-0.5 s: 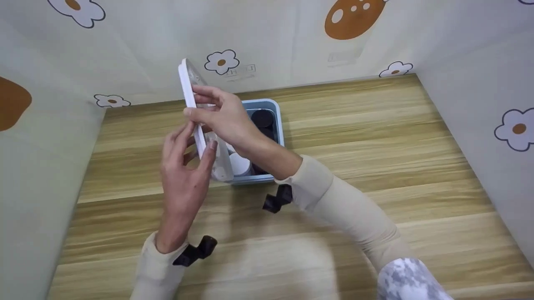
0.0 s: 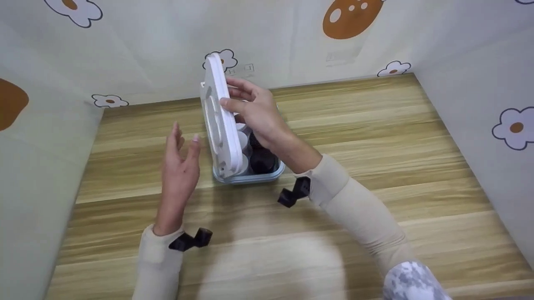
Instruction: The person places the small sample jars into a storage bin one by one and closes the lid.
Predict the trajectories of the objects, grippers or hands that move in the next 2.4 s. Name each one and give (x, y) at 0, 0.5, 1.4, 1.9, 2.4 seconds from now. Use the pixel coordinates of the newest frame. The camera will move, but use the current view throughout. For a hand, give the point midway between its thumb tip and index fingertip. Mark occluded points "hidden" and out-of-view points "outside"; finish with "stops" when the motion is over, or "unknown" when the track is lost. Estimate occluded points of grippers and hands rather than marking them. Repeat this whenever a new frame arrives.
white plastic bin lid: (220, 115) (236, 119) (244, 135) (247, 137) (253, 138)
left hand: (186, 130) (199, 136) (211, 138) (213, 147) (219, 145)
right hand: (219, 92) (251, 95) (269, 117) (273, 120) (280, 126)

